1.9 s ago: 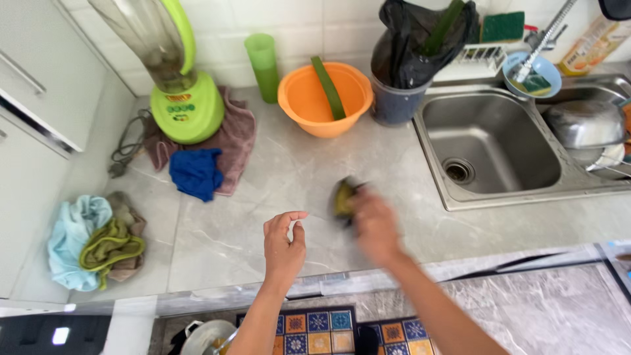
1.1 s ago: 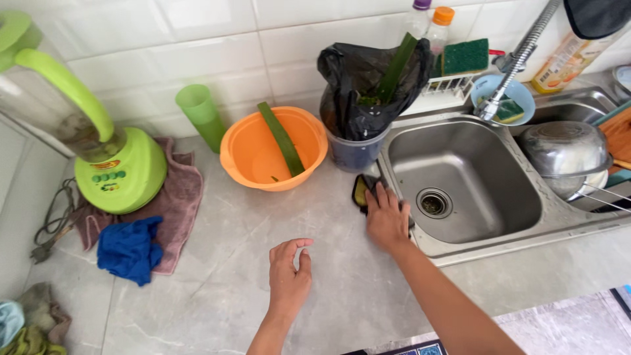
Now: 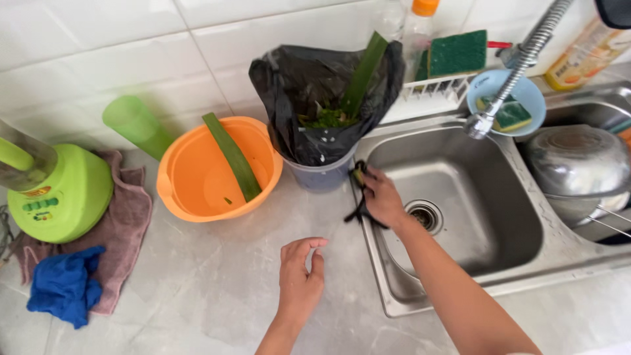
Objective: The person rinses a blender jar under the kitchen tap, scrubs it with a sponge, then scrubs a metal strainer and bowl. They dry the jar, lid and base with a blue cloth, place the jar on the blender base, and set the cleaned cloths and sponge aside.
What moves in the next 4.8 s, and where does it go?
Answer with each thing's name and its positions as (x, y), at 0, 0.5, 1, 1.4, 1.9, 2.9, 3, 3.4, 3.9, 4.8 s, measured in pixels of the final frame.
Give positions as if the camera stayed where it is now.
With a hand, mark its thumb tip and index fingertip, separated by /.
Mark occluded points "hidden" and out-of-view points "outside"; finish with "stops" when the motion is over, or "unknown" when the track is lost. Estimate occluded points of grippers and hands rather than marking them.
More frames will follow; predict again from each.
dark gray and yellow cloth: (362, 187) (457, 266) (489, 175) (484, 169) (451, 161) (391, 145) (374, 148) (406, 140) (507, 103) (543, 114)
light blue bowl with sponge: (506, 103) (506, 103) (506, 103) (493, 110) (479, 144) (382, 185) (380, 186) (422, 168) (484, 141) (489, 99)
left hand: (317, 256)/(324, 245) (394, 271)/(404, 263) (453, 218)/(462, 212) (467, 143)/(464, 149) (427, 171)/(433, 176) (341, 228)/(347, 226) (339, 229)/(346, 228) (377, 204)/(383, 206) (432, 172)/(437, 176) (449, 131)/(454, 135)
right hand: (370, 191)/(361, 175) (469, 279)/(455, 261) (495, 193)/(502, 170) (490, 197)/(492, 166) (482, 184)/(486, 160) (349, 151)/(348, 144) (335, 160)/(337, 155) (413, 152)/(407, 133) (495, 112)/(519, 98) (552, 102)/(566, 93)

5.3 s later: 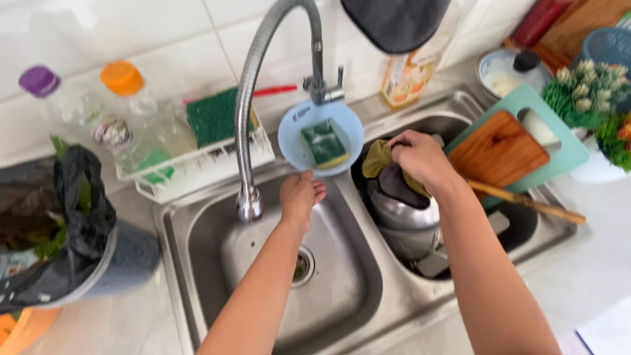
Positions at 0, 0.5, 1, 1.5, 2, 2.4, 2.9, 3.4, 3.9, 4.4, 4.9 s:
dark gray and yellow cloth: (394, 176) (347, 326) outside (417, 338) (569, 247) (624, 198) (449, 323) outside (144, 337) (88, 353) outside
left hand: (309, 171)/(314, 176) (240, 314)/(250, 302) outside (320, 354)/(329, 344) (528, 272)/(529, 266) (522, 264)/(523, 259) (368, 334)/(370, 321) outside outside outside outside
right hand: (398, 155)/(391, 148) (373, 327)/(355, 316) outside outside/(419, 330) (567, 267)/(558, 243) (602, 226)/(607, 202) (422, 343)/(415, 310) outside (181, 307)/(174, 274) (128, 351)/(108, 328) outside

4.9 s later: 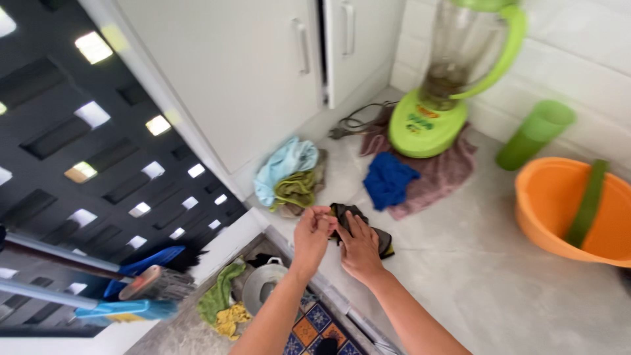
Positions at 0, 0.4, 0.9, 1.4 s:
dark gray and yellow cloth: (359, 227) (304, 244) (277, 173) (266, 170)
left hand: (325, 217)/(329, 210) (261, 201)/(265, 195) (253, 198)/(255, 191) (346, 164)/(352, 156)
right hand: (343, 244)/(337, 224) (321, 235)/(306, 232) (275, 188)/(274, 164) (365, 175)/(352, 153)

